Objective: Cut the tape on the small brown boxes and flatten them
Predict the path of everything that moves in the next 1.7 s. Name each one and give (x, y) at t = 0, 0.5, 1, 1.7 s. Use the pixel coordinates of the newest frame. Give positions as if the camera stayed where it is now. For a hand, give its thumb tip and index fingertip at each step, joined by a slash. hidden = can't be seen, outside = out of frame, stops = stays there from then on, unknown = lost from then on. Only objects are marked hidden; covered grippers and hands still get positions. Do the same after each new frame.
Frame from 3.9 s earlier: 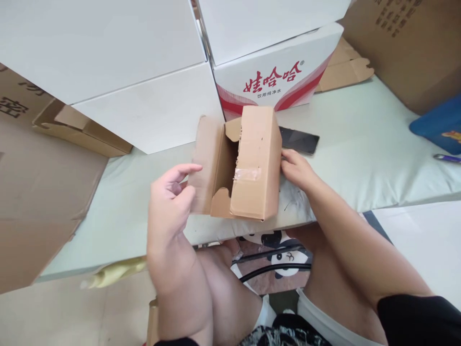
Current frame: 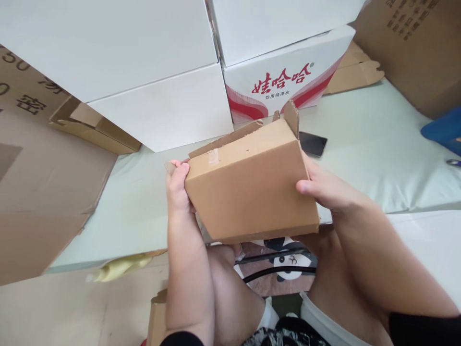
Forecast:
small brown cardboard box: (251, 183) (261, 178) (281, 202) (282, 228)
left hand: (190, 162)/(179, 172) (197, 168)/(194, 151) (214, 185)/(208, 171) (229, 189)/(225, 174)
right hand: (296, 182)/(270, 141) (304, 164)/(282, 138) unknown

